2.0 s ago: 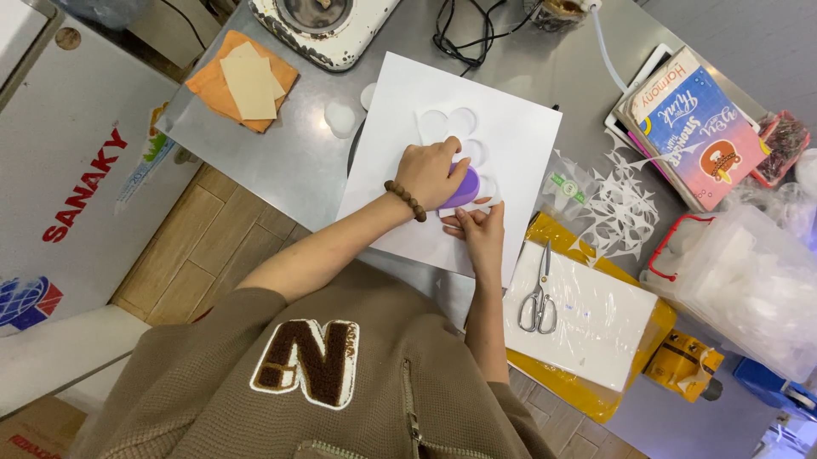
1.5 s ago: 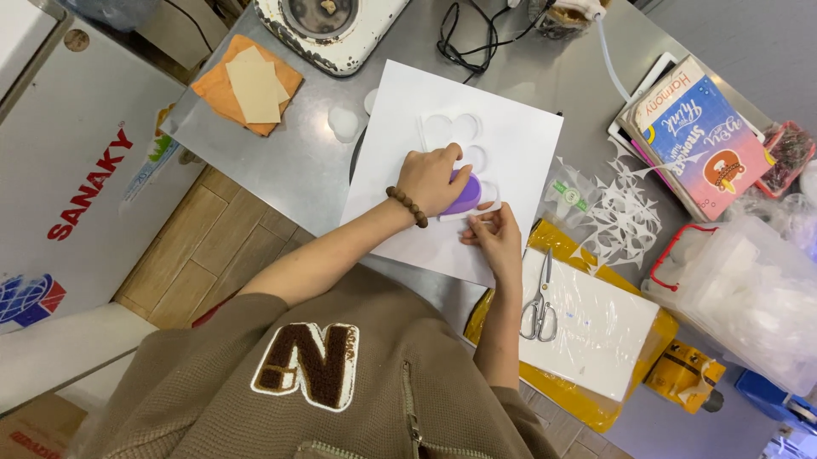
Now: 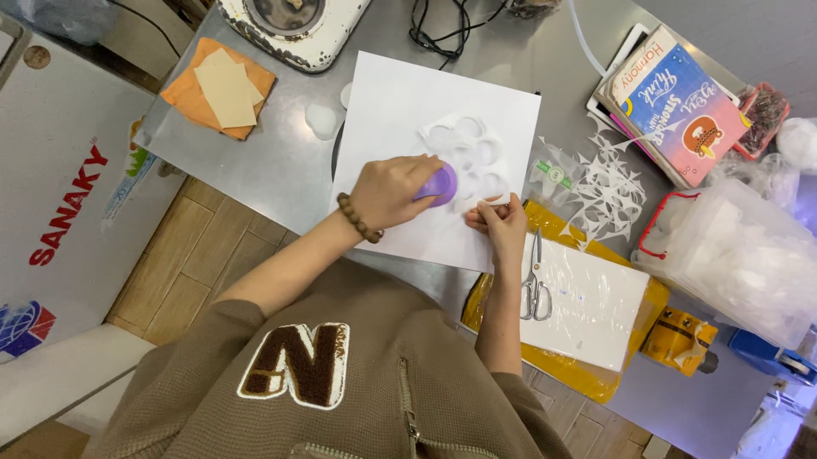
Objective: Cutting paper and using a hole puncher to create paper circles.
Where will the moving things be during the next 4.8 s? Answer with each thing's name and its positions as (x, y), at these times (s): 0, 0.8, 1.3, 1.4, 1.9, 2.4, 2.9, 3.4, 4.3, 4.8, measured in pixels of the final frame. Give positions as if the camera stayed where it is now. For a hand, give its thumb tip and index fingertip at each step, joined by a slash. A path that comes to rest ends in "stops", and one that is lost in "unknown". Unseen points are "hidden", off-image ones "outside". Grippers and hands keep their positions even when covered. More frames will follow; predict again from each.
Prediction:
purple circle punch: (435, 184) (400, 150) (453, 198) (462, 207) (476, 216) (450, 201) (425, 190) (426, 196) (424, 200) (357, 169)
white paper with punched holes: (466, 158) (499, 156) stops
bunch of white paper circles: hidden hidden hidden hidden hidden hidden (442, 191) (445, 198) (458, 222) (501, 207)
left hand: (436, 195)/(439, 163) (407, 165)/(395, 133) (457, 207)/(449, 170) (462, 221)/(456, 183) (465, 239)/(469, 205) (439, 179)/(444, 166) (407, 146)/(435, 164) (408, 151)/(435, 170) (410, 158)/(430, 173) (334, 141)/(350, 141)
right hand: (483, 202)/(489, 203) (510, 211)/(512, 214) (502, 208)/(459, 182) (497, 205)/(454, 180) (502, 211)/(473, 184) (509, 195)/(487, 172) (448, 211)/(467, 178) (429, 221)/(456, 184) (428, 229)/(461, 215) (503, 199)/(513, 178)

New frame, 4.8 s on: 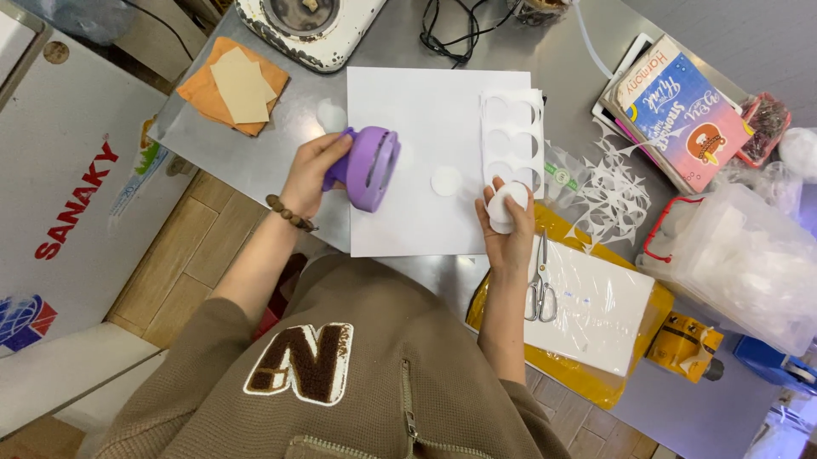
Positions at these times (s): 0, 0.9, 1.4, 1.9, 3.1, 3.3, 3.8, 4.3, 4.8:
purple circle punch: (366, 167) (306, 168) stops
bunch of white paper circles: (507, 207) (483, 227) (475, 231) (475, 231) (478, 210) (478, 209) (478, 213) (417, 170) (345, 150)
white paper circle: (402, 158) (402, 158) (420, 161) hidden hidden hidden hidden hidden hidden
white paper circle: (447, 181) (447, 181) (447, 181) (447, 181) (447, 181) (447, 181) (447, 181) (447, 181) (372, 94)
left hand: (345, 138)/(360, 140) (391, 162)/(390, 136) (412, 177)/(418, 146) (461, 190)/(471, 151) (463, 199)/(482, 187) (468, 191)/(482, 171) (470, 207)/(485, 189) (412, 167)/(425, 145) (338, 148)/(347, 122)
right hand: (508, 198)/(518, 178) (498, 212)/(489, 180) (484, 215)/(483, 186) (485, 213)/(492, 190) (509, 198)/(497, 175) (491, 198)/(501, 171) (522, 201)/(513, 171) (488, 182)/(508, 168) (458, 177)/(479, 165)

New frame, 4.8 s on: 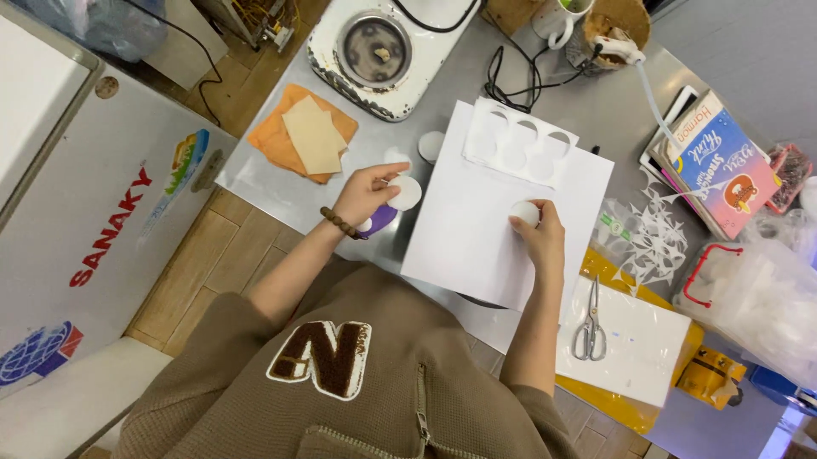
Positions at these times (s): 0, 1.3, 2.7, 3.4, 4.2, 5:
large white square board: (506, 213) (537, 236) (544, 240) stops
bunch of white paper circles: (403, 193) (387, 139) (407, 134) (401, 158) (428, 158) (417, 160)
white paper circle: (526, 214) (401, 109) (388, 56) hidden hidden hidden
left hand: (398, 191)/(407, 165) (381, 136)/(388, 117) (402, 131)/(413, 119) (397, 151)/(408, 138) (422, 151)/(433, 154) (416, 143)/(426, 149)
right hand: (509, 221)/(528, 210) (432, 149)/(436, 132) (435, 134)/(438, 138) (411, 174)/(414, 171) (446, 140)/(448, 150) (425, 157)/(430, 159)

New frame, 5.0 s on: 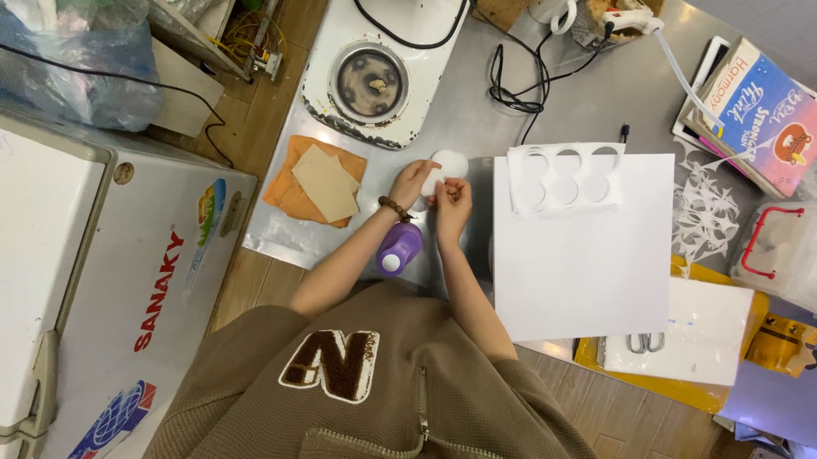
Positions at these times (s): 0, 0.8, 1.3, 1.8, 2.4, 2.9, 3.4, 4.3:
bunch of white paper circles: (431, 181) (442, 165) (446, 167) (452, 191) (451, 188) (447, 176) (453, 175) (458, 167)
left hand: (427, 164)/(438, 167) (442, 165)/(435, 146) (447, 175)/(440, 155) (446, 188)/(455, 171) (438, 196)/(454, 170) (437, 190)/(443, 161) (437, 184)/(452, 164) (455, 154)/(460, 148)
right hand: (441, 182)/(446, 182) (461, 177)/(464, 164) (455, 181)/(460, 163) (479, 172)/(448, 156) (461, 168)/(450, 158) (463, 165)/(442, 150) (466, 161)/(448, 145) (578, 278)/(568, 259)

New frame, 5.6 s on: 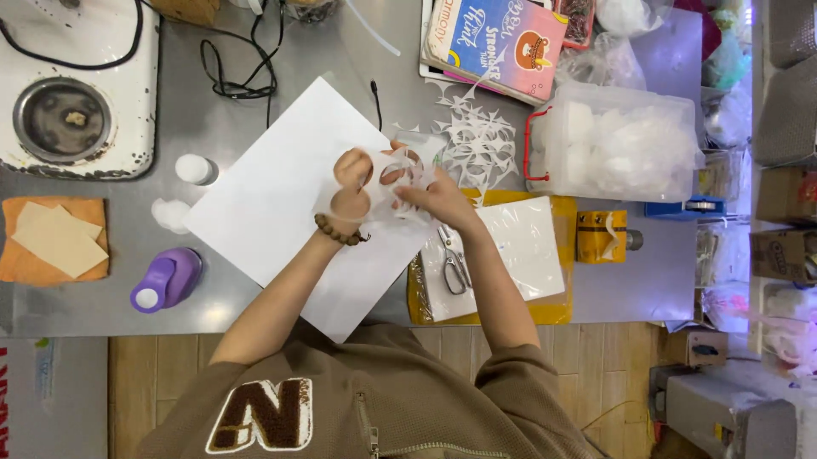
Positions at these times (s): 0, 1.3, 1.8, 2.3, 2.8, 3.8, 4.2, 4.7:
white paper with punched holes: (383, 185) (485, 150) stops
large white square board: (315, 208) (337, 212) (351, 231) (305, 237) (303, 221) stops
metal scissors: (452, 261) (452, 261) (452, 261) (445, 273) (501, 272) (572, 285) stops
left hand: (381, 172)/(391, 158) (349, 316)/(384, 283) (334, 292)/(368, 288) (294, 299)/(334, 295) (412, 321)/(397, 311) (414, 257)/(411, 260) (417, 256)/(411, 253) (411, 252)/(412, 258)
right hand: (399, 194)/(392, 149) outside outside (452, 294)/(464, 278) (500, 297)/(513, 262) (558, 281)/(565, 270) (537, 280)/(544, 270) (558, 278)/(569, 270)

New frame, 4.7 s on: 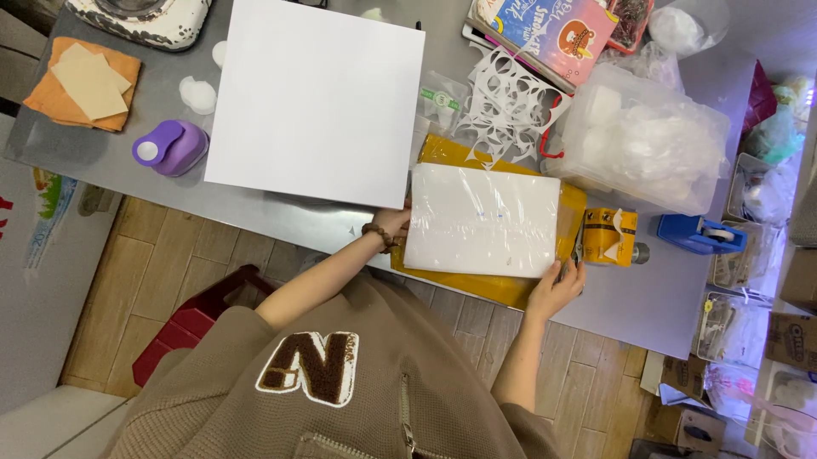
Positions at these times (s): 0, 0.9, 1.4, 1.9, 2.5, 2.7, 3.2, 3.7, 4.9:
blank white paper sheet: (477, 221) (398, 230) (265, 261) (232, 145) (340, 135) (311, 135) (282, 137) stops
clear plastic box: (439, 102) (439, 102) (439, 102) (447, 110) (468, 60) (327, 91) (227, 78) (266, 70) (287, 33)
clear lid with green label: (439, 98) (439, 98) (439, 98) (445, 106) (486, 56) (347, 96) (381, 54) (425, 97) (425, 97)
left hand: (415, 206)/(415, 214) (357, 207)/(354, 199) (199, 279)/(196, 269) (182, 158)/(182, 122) (279, 128)/(252, 103) (293, 161)/(260, 71) (246, 142)/(231, 45) (244, 100)/outside (295, 73)/(295, 51)
right hand: (557, 263)/(570, 260) (503, 240)/(512, 230) (485, 228)/(483, 219) (441, 139)/(470, 84) (470, 102)/(520, 20) (349, 160)/(369, 56) (358, 99)/(397, 25) (347, 85)/(350, 62) (347, 98)/(361, 83)

